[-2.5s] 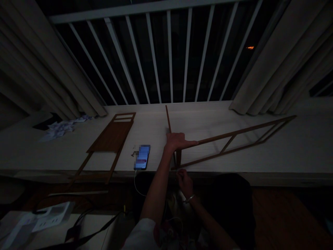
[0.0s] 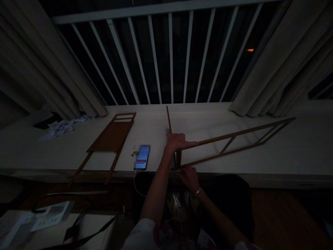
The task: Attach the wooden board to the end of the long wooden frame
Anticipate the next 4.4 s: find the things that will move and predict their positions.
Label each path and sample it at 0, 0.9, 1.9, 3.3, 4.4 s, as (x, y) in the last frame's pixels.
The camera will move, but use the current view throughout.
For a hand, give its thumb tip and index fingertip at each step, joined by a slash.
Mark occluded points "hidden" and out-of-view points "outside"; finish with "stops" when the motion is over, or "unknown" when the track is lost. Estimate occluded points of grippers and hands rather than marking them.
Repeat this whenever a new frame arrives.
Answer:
right hand: (179, 174)/(182, 173) (180, 174)/(181, 167) (180, 176)/(174, 171) stops

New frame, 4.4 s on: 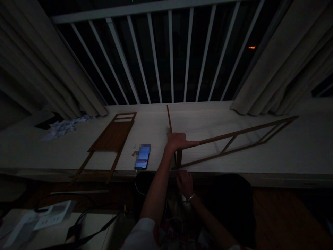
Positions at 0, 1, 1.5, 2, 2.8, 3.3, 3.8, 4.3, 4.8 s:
right hand: (179, 176)/(176, 172) (183, 176)/(178, 173) (182, 174)/(180, 171) (182, 173)/(183, 164) (181, 173)/(185, 169) unknown

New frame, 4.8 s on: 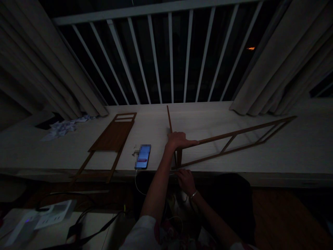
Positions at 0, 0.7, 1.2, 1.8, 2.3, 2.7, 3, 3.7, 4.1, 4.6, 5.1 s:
wooden board: (171, 129) (170, 129) (171, 129) (173, 128) (173, 128) (175, 133) (175, 131) (178, 131) stops
left hand: (197, 143)/(184, 140) (197, 143)/(184, 139) (197, 143)/(185, 139) (193, 136)/(186, 139) (175, 139)/(185, 133) (174, 138)/(185, 131) (178, 136)/(185, 131) (181, 136)/(181, 135) (187, 154)/(186, 135) (185, 150)/(187, 137) (183, 149)/(186, 140)
right hand: (179, 178)/(174, 173) (179, 174)/(178, 172) (180, 173)/(182, 167) stops

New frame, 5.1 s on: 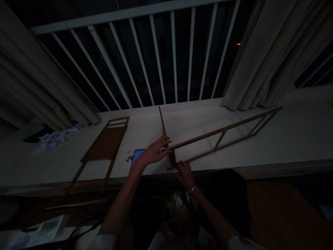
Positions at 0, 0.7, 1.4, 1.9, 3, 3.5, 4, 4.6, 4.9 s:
left hand: (170, 152)/(173, 142) (169, 151)/(172, 144) (168, 151)/(171, 146) (170, 156)/(172, 149) (170, 156)/(174, 150) (171, 156)/(173, 150) stops
right hand: (175, 173)/(175, 167) (175, 173)/(175, 166) (175, 173)/(175, 172) (175, 178)/(175, 177) (176, 178)/(174, 178) (177, 178)/(178, 180) (178, 178)/(182, 174) (179, 176)/(178, 170) (179, 177)/(178, 168)

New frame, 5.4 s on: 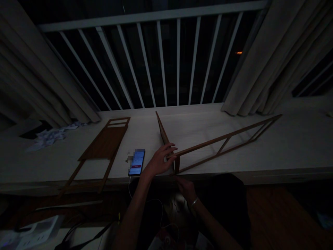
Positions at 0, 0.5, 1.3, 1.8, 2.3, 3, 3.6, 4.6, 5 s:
wooden board: (165, 138) (165, 138) (165, 138) (164, 138) (164, 137) (161, 138) (158, 138) (158, 136) (158, 135)
long wooden frame: (223, 145) (223, 145) (223, 144) (222, 145) (222, 145) (219, 146) (215, 144) (198, 139) (196, 138)
right hand: (179, 183)/(174, 177) (176, 182)/(173, 178) (175, 181)/(176, 180) (177, 182)/(175, 180) (179, 181)/(177, 178) (180, 181)/(177, 178) (179, 180)/(176, 177) (177, 177)/(176, 177) (177, 175)/(174, 176)

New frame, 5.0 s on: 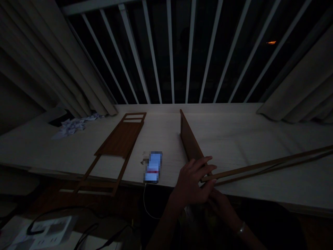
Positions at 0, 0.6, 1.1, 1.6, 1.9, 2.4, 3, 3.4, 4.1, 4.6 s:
wooden board: (191, 147) (191, 146) (192, 146) (192, 146) (192, 147) (192, 147) (194, 146) (197, 147) (200, 148) (200, 148)
long wooden frame: (270, 167) (268, 167) (269, 167) (270, 167) (271, 167) (274, 168) (285, 171) (291, 173) (298, 174) (298, 174)
right hand: (207, 198)/(203, 197) (209, 197)/(206, 189) (206, 197)/(209, 188) (205, 201)/(203, 197) (205, 202)/(201, 197) (203, 201)/(201, 198) (201, 201)/(203, 196) (200, 200)/(202, 201) (206, 204)/(202, 199) (207, 202)/(203, 198)

